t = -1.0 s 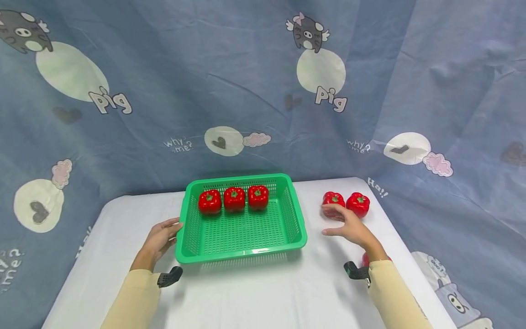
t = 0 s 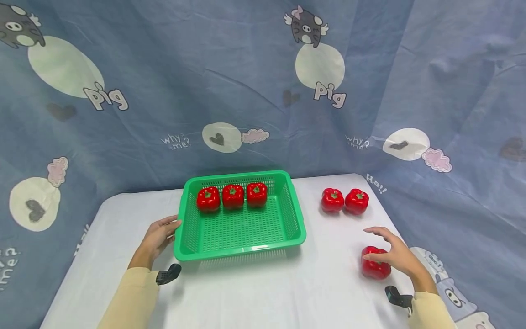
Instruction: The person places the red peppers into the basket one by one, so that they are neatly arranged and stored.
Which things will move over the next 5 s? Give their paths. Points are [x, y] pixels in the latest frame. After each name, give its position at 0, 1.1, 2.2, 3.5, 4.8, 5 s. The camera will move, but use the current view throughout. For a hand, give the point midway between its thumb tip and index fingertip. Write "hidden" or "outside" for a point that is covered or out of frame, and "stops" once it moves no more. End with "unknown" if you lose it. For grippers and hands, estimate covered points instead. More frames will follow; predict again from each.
red bell pepper: [376, 263] [374, 260] [348, 232] [317, 205] [284, 197] [281, 197]
right hand: [355, 242] [359, 257] [339, 228] [309, 203] [279, 192] [276, 192]

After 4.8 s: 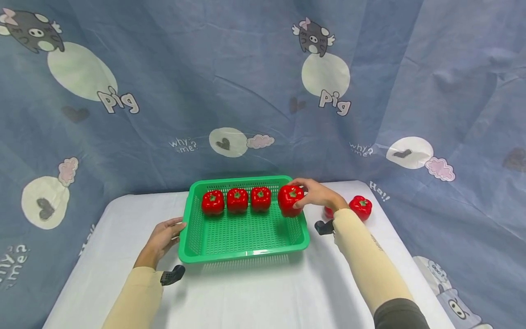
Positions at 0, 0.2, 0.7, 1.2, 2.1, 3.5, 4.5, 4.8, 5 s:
red bell pepper: [290, 200] [288, 200] [276, 203] [262, 207] [234, 217] [213, 235] [209, 241] stops
right hand: [284, 196] [280, 196] [267, 198] [253, 202] [222, 213] [202, 232] [198, 227] [213, 221] [223, 218]

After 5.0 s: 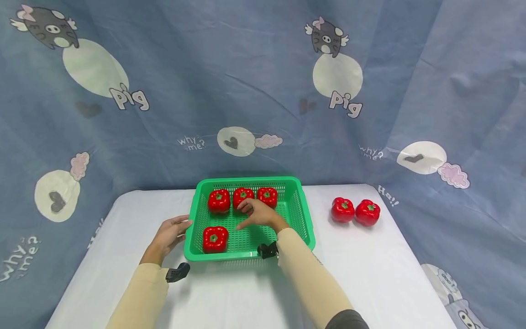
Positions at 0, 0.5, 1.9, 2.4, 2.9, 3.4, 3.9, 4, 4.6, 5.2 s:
red bell pepper: [343, 210] [343, 210] [343, 210] [343, 210] [343, 210] [341, 208] [337, 209] [335, 210] [333, 211] [330, 210]
right hand: [230, 218] [248, 215] [291, 208] [312, 202] [329, 199] [328, 200] [327, 202] [327, 204] [324, 206] [320, 208]

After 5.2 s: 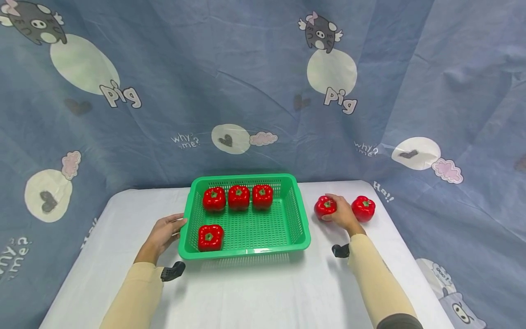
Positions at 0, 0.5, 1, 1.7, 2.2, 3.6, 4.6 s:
red bell pepper: [325, 207] [323, 203] [322, 196] [313, 193] [301, 195] [267, 208] [252, 220]
right hand: [316, 205] [314, 201] [312, 195] [303, 192] [292, 194] [261, 204] [245, 217]

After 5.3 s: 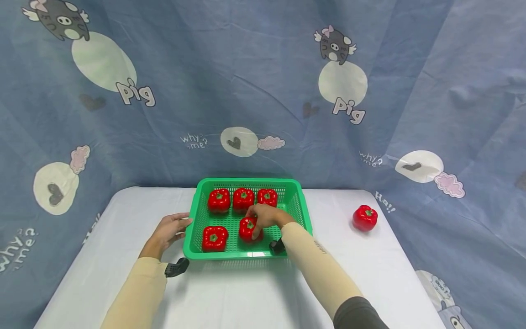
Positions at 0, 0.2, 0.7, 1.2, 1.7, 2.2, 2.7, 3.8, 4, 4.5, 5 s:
right hand: [242, 227] [239, 228] [238, 234] [242, 232] [264, 221] [292, 212] [326, 203] [355, 210] [354, 213] [352, 215] [351, 218]

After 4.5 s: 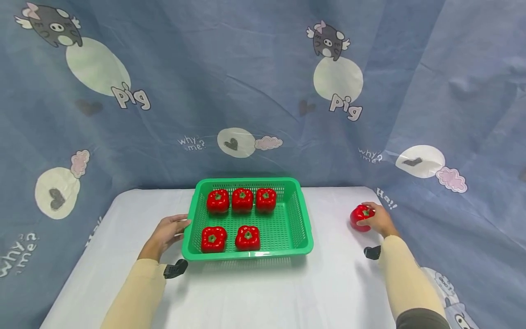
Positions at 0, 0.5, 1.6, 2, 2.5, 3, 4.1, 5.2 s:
red bell pepper: [362, 218] [360, 221] [340, 220] [334, 217] [325, 216] [310, 215] [286, 222] [283, 229]
right hand: [352, 213] [350, 216] [331, 213] [324, 212] [315, 209] [300, 208] [275, 217] [271, 225]

